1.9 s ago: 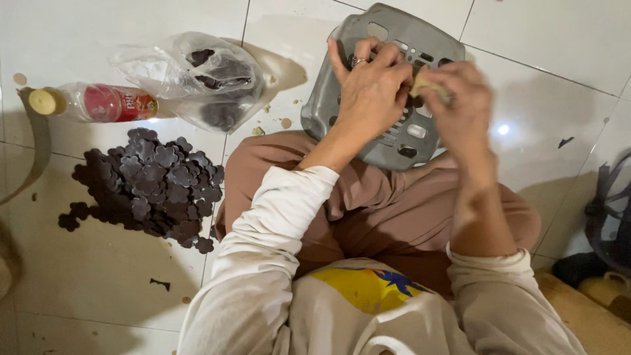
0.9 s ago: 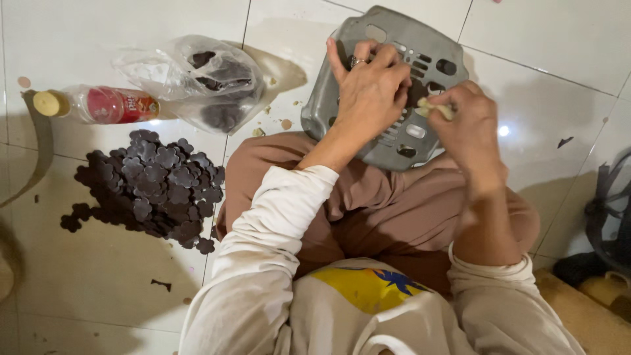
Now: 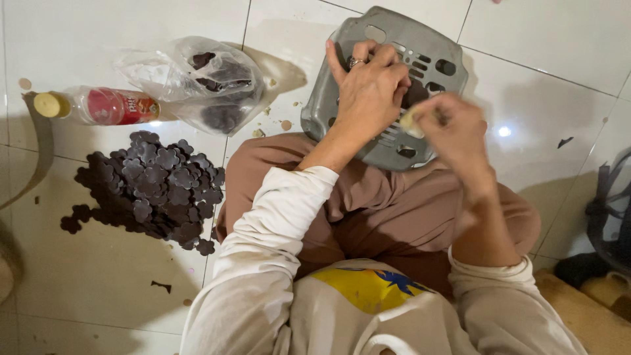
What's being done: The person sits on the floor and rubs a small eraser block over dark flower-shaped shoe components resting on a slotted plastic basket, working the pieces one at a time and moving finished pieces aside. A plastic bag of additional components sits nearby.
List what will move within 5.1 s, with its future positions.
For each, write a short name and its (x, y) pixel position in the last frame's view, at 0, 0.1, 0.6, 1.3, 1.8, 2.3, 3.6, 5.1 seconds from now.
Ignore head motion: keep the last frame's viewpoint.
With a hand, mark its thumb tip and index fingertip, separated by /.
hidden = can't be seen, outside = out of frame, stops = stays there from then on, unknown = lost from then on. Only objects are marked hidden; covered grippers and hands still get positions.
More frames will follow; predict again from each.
pale yellow eraser block: (412, 121) (440, 83) (406, 125) (417, 100) (427, 94) (424, 113) (474, 87) (417, 92)
dark flower-shaped piece: (414, 94) (414, 96) (413, 93) (403, 105) (404, 102) (408, 101) hidden hidden
left hand: (398, 88)/(400, 90) (397, 87)/(401, 89) (397, 88)/(401, 90) (395, 98)/(394, 91) (395, 99)/(396, 90) (396, 99)/(404, 91) (164, 167)/(145, 154) (394, 94)/(391, 96)
right hand: (422, 114)/(420, 113) (440, 90)/(442, 88) (399, 123)/(408, 113) (414, 103)/(411, 86) (430, 99)/(428, 87) (431, 112)/(429, 105) (486, 81)/(476, 62) (412, 98)/(418, 82)

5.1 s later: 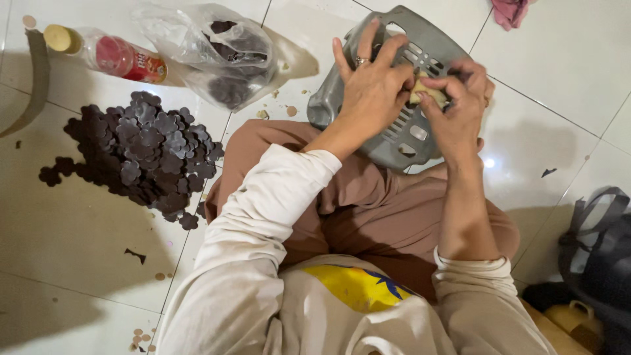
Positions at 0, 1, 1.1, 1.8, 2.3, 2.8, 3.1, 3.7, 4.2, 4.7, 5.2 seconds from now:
pale yellow eraser block: (427, 94) (421, 74) (419, 79) (430, 94) (424, 86) (422, 81) (451, 98) (428, 88) (436, 83) (432, 95) hidden
right hand: (421, 98)/(429, 84) (425, 79)/(423, 71) (426, 86)/(422, 76) (437, 94)/(437, 87) (425, 100)/(426, 86) (425, 93)/(428, 87) (459, 102)/(455, 90) (425, 93)/(428, 85) (439, 84)/(441, 73) (430, 98)/(434, 92) (420, 95)/(420, 86)

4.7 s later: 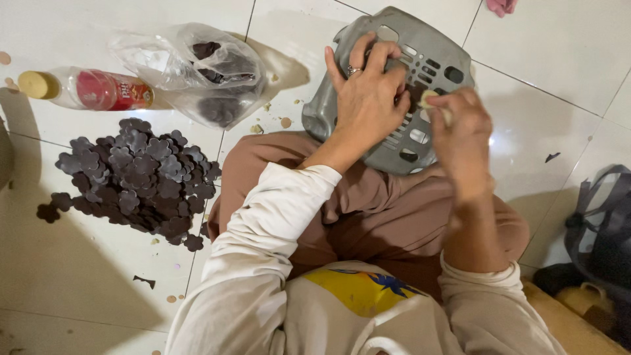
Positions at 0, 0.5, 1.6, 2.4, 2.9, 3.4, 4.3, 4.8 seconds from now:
pale yellow eraser block: (431, 102) hidden (445, 96) (436, 98) (432, 106) (435, 102) (440, 94) (421, 117)
left hand: (404, 95)/(396, 93) (404, 94)/(402, 90) (407, 92)/(405, 88) (406, 93)/(404, 91) (406, 91)/(403, 89) (401, 92)/(402, 93) (412, 101)/(411, 80) (410, 98)/(406, 89)
right hand: (429, 105)/(432, 99) (418, 104)/(417, 95) (433, 92)/(440, 82) (434, 100)/(436, 91) (434, 104)/(434, 93) (410, 121)/(411, 108) (440, 94)/(445, 80) (427, 119)/(426, 109)

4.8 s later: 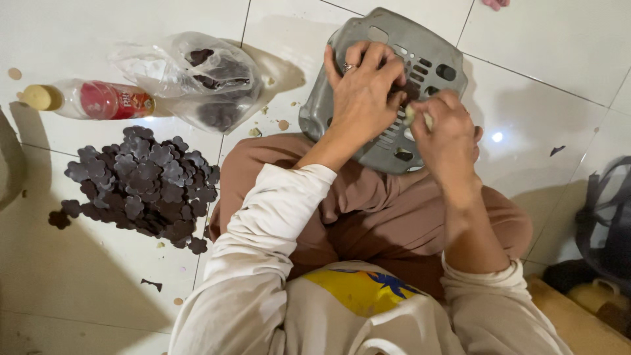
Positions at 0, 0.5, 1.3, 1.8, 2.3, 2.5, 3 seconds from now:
pale yellow eraser block: (413, 114) (415, 91) (421, 97) (424, 89) (442, 98) (442, 81) (415, 98)
right hand: (419, 116)/(417, 106) (413, 109)/(413, 98) (424, 109)/(418, 97) (420, 95)/(424, 75) (461, 108)/(456, 95) (452, 84)/(450, 74) (420, 111)/(420, 101)

